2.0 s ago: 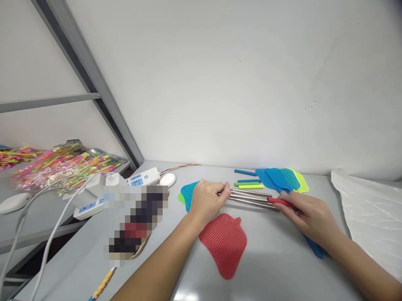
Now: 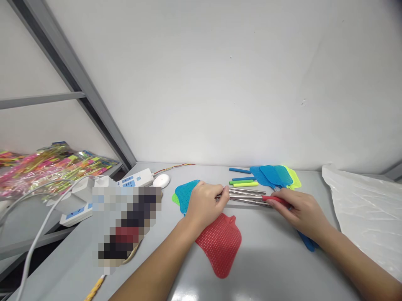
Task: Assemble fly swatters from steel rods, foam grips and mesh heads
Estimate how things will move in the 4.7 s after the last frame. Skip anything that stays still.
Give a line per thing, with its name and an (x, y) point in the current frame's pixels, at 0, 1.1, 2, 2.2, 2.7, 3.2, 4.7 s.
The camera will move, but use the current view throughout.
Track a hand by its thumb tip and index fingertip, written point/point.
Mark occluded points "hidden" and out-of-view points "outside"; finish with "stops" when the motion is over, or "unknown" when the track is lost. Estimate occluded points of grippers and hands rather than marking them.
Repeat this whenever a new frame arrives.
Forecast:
red foam grip: (278, 201) (272, 201) (272, 205) (262, 204) (256, 193) (258, 194) (243, 209)
telescopic steel rod: (246, 197) (245, 197) (248, 202) (241, 200) (228, 185) (233, 189) (226, 185)
left hand: (226, 188)/(216, 204) (236, 197)/(234, 191) (236, 201)/(235, 207) (228, 197)/(229, 204) (219, 184)/(219, 185) (223, 187)/(224, 189) (218, 161)/(227, 176)
right hand: (272, 201)/(270, 201) (267, 203)/(266, 201) (266, 206)/(270, 207) (260, 208)/(258, 204) (262, 198)/(268, 205) (273, 196)/(285, 211) (246, 222)/(256, 233)

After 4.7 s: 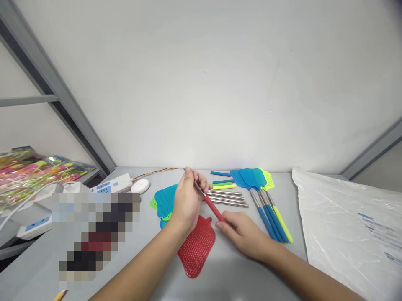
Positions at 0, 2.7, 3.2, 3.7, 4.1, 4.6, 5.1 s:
red foam grip: (216, 212) hidden (187, 239) (187, 239) (207, 215) (213, 216) (221, 211)
telescopic steel rod: (199, 189) hidden (180, 202) (185, 205) (183, 197) (188, 199) (195, 192)
left hand: (189, 166)/(198, 180) (214, 211)/(225, 215) (177, 181)/(185, 191) (189, 192)/(186, 197) (183, 188)/(183, 191) (188, 188)/(188, 192) (191, 184)/(197, 189)
right hand: (218, 223)/(227, 233) (221, 218)/(218, 212) (227, 210)/(230, 211) (228, 209)/(229, 204) (220, 230)/(219, 226) (223, 227)/(230, 236) (226, 220)/(227, 223)

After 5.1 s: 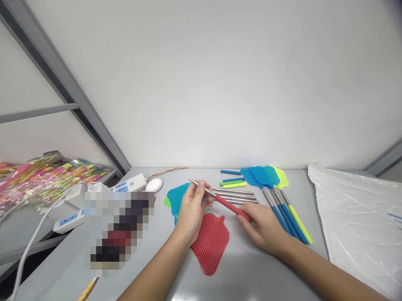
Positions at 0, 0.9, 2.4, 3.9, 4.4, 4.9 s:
red foam grip: (234, 209) (252, 200) (249, 199) hidden hidden (282, 184)
telescopic steel rod: (207, 191) (240, 206) (253, 204) (245, 205) (243, 209) (243, 214)
red mesh swatter head: (210, 242) (210, 242) (229, 253) (213, 251) (214, 253) (214, 255)
left hand: (203, 183)/(209, 188) (239, 219)/(237, 193) (237, 222)/(236, 227) (229, 211)/(226, 223) (232, 213)/(227, 225) (231, 219)/(230, 229)
right hand: (239, 218)/(241, 221) (250, 200)/(248, 201) (251, 197)/(252, 199) (257, 201)/(248, 203) (256, 202)/(249, 205) (260, 200)/(255, 207)

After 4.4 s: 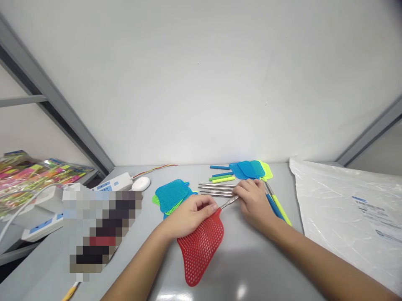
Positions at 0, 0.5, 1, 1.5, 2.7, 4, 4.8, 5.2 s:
red foam grip: hidden (265, 176) (262, 188) (260, 192) hidden (217, 210) (220, 205) (227, 193)
telescopic steel rod: (231, 201) (230, 206) (220, 203) (219, 214) (218, 200) (203, 193) (206, 192) (216, 176)
red mesh swatter head: (200, 243) (201, 245) (194, 233) (188, 240) (181, 177) (172, 167) (178, 163) (196, 146)
left hand: (219, 205)/(215, 217) (218, 211)/(218, 221) (211, 199)/(206, 205) (212, 199)/(209, 205) (197, 182)/(206, 186) (187, 173)/(197, 179) (201, 180)/(209, 187) (230, 207)/(234, 211)
right hand: (242, 194)/(236, 198) (246, 192)/(241, 199) (238, 198)/(231, 201) (234, 207)/(228, 210) (230, 209)/(215, 195) (218, 215)/(220, 229) (219, 210)/(220, 220) (226, 199)/(231, 213)

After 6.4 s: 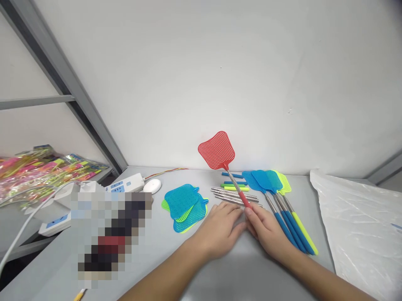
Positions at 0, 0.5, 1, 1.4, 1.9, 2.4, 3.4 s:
red foam grip: (246, 203) (244, 206) (242, 216) (235, 214) (233, 223) (276, 268) (283, 263)
telescopic steel rod: (235, 183) (231, 186) (221, 197) (219, 196) (205, 195) (235, 210) (225, 206)
red mesh swatter head: (217, 150) (212, 155) (194, 169) (193, 168) (165, 158) (202, 165) (179, 164)
left hand: (247, 224)/(251, 215) (238, 209)/(245, 204) (211, 186)/(221, 190) (208, 181)/(213, 183) (184, 170)/(187, 172) (232, 198)/(240, 207) (210, 187)/(217, 191)
right hand: (246, 209)/(245, 221) (244, 212)/(247, 224) (239, 220)/(245, 229) (236, 220)/(249, 232) (235, 230)/(250, 240) (240, 218)/(242, 235) (239, 218)/(247, 235)

